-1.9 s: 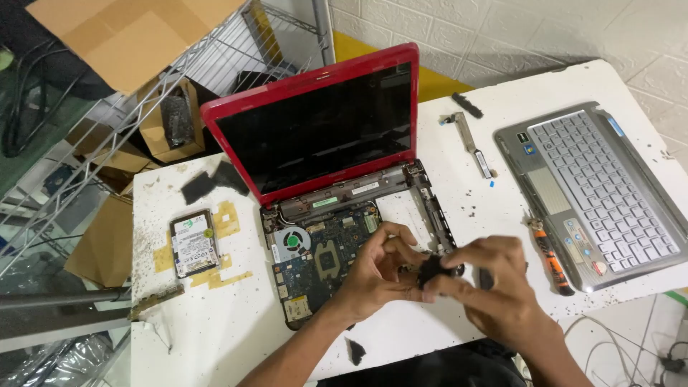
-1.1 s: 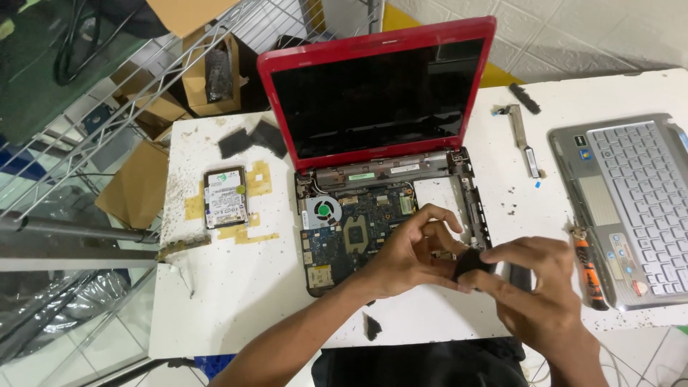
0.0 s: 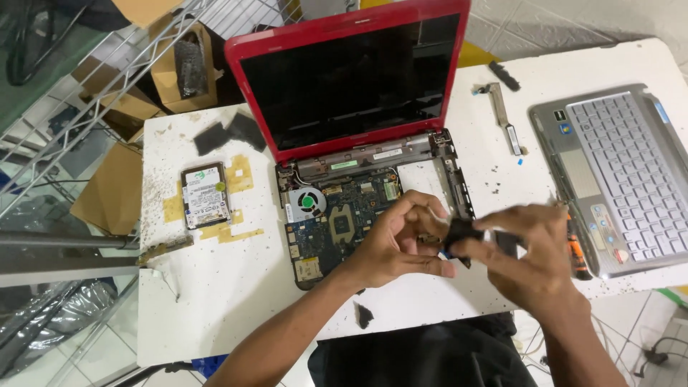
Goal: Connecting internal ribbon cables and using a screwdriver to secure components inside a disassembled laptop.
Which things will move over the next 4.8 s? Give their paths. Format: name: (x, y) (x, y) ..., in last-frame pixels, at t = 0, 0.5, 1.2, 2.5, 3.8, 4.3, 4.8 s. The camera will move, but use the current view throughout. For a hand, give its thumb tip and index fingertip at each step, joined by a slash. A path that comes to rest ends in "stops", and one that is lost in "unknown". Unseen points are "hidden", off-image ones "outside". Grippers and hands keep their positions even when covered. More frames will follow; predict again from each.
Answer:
black foam square: (462, 234) (467, 247) (484, 238) (477, 227) (461, 250) (444, 282) (444, 282)
small port circuit board: (439, 246) (446, 239) (451, 244) (435, 247) (438, 216) (444, 210) (467, 226)
left hand: (445, 270)/(440, 215) (451, 261)/(442, 218) (453, 267)/(440, 224) (453, 260)/(432, 249) (437, 228)/(430, 205) (439, 218)/(435, 220) (462, 245)/(458, 238)
right hand: (483, 219)/(462, 240) (483, 249)/(464, 255) (496, 242)/(488, 246) (504, 233)/(493, 221) (466, 270)/(466, 261) (482, 251)/(476, 236) (476, 217)/(469, 207)

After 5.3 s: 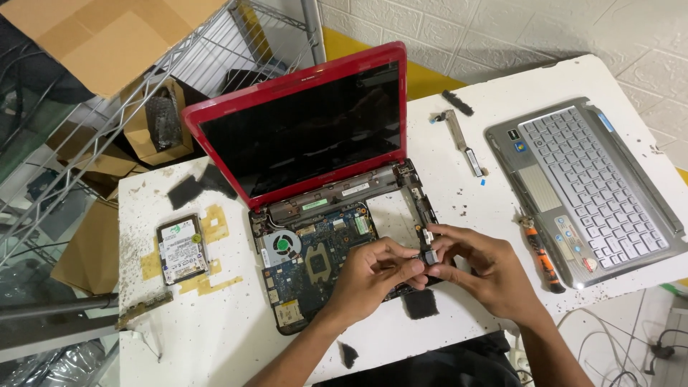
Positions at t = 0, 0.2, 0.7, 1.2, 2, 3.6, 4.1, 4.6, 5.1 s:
small port circuit board: (428, 247) (431, 248) (433, 244) (429, 247) (485, 175) hidden hidden hidden hidden
left hand: (421, 270)/(421, 260) (418, 268)/(427, 255) (411, 258)/(418, 244) (417, 272)/(420, 251) (379, 236)/(382, 220) (343, 202)/(349, 194) (348, 202)/(348, 197) stops
right hand: (434, 277)/(429, 225) (439, 272)/(433, 224) (439, 265)/(435, 219) (434, 271)/(431, 224) (489, 183)/(485, 174) unknown

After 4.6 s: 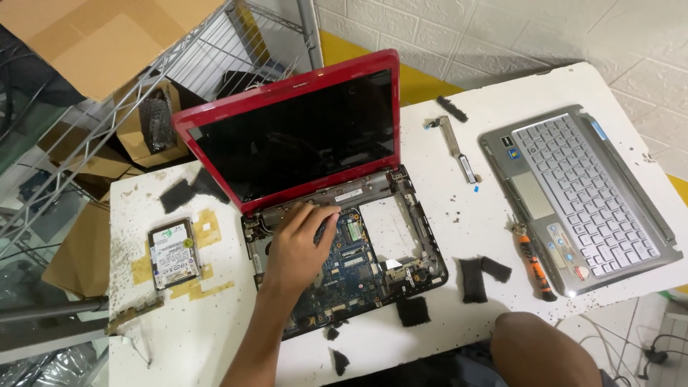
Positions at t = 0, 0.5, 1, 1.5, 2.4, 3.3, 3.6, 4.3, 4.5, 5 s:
small port circuit board: hidden hidden hidden hidden (599, 256) (455, 249) (437, 254) (424, 188) (423, 184) (406, 199)
grey ribbon cable: (455, 148) (455, 148) (455, 148) (455, 148) (456, 154) (414, 227) (387, 225) (378, 214) (377, 211) (362, 220)
left hand: (338, 214)/(340, 211) (339, 214)/(340, 210) (338, 216)/(341, 205) (330, 228)/(351, 229) (447, 165)/(477, 166) (389, 237)/(400, 228) (380, 242)/(381, 217) (365, 229)/(351, 214) (363, 228)/(350, 214) (380, 240)/(383, 222)
right hand: (325, 10)/(327, 38) (335, 69)/(338, 88) unknown

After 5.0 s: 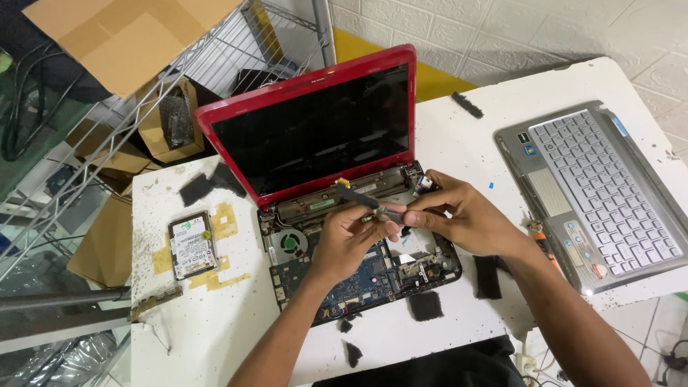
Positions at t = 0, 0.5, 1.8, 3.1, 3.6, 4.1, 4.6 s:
small port circuit board: (425, 185) (430, 182) (438, 166) (444, 181) (432, 174) (429, 172) (414, 173)
left hand: (398, 226)/(401, 208) (393, 226)/(393, 206) (344, 205)/(348, 188) (382, 214)/(372, 214) (346, 192)/(353, 190) (363, 236)/(363, 197) (363, 208)/(383, 198)
right hand: (405, 219)/(396, 220) (420, 203)/(414, 207) (420, 190)/(415, 191) (410, 208)/(406, 196) (405, 195)/(403, 185) (416, 187)/(406, 189) (393, 189)/(399, 214)

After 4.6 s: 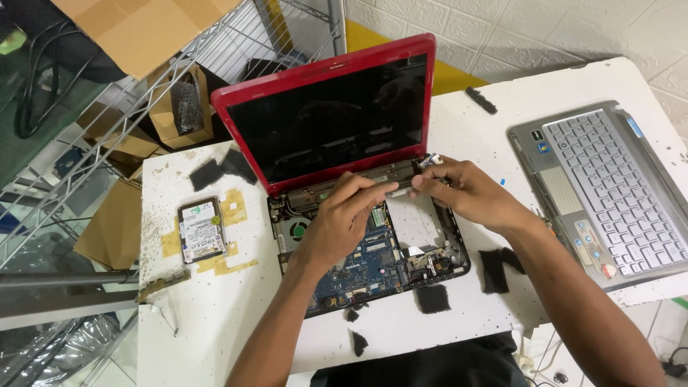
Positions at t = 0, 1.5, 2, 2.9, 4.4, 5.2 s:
small port circuit board: (431, 162) (479, 144) (465, 166) (416, 201) (404, 204) (409, 211)
grey ribbon cable: (398, 190) (433, 146) (407, 182) (342, 190) (349, 194) (375, 206)
left hand: (378, 196)/(398, 187) (380, 228)/(383, 209) (424, 215)/(402, 175) (354, 190)/(372, 200) (363, 205)/(362, 199) (374, 213)/(368, 208)
right hand: (410, 177)/(414, 203) (455, 154)/(451, 166) (447, 173)/(441, 180) (424, 206)/(409, 195) (406, 208)/(405, 202) (393, 208)/(399, 207)

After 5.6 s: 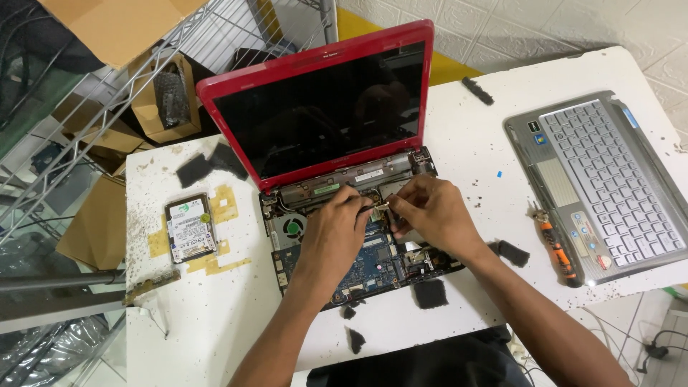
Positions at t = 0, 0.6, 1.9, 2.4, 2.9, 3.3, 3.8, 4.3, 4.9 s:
small port circuit board: (400, 213) (412, 189) (423, 191) (424, 193) (424, 193) (423, 195) (420, 194) (430, 192) (433, 199)
grey ribbon cable: (374, 207) (376, 208) (381, 200) (384, 200) (389, 200) (377, 204) (376, 181) (380, 209) (369, 207)
left hand: (369, 213)/(367, 208) (365, 212)/(376, 198) (352, 200)/(375, 193) (371, 198)/(386, 191) (366, 194)/(384, 193) (361, 193)/(375, 190) (361, 194)/(375, 194) (368, 192)/(378, 194) (354, 197)/(370, 194)
right hand: (389, 207)/(394, 205) (419, 187)/(414, 187) (429, 187)/(421, 190) (431, 190)/(422, 192) (432, 191)/(422, 193) (429, 193)/(418, 194) (426, 191)/(417, 192) (440, 186)/(425, 188) (407, 198)/(393, 184)

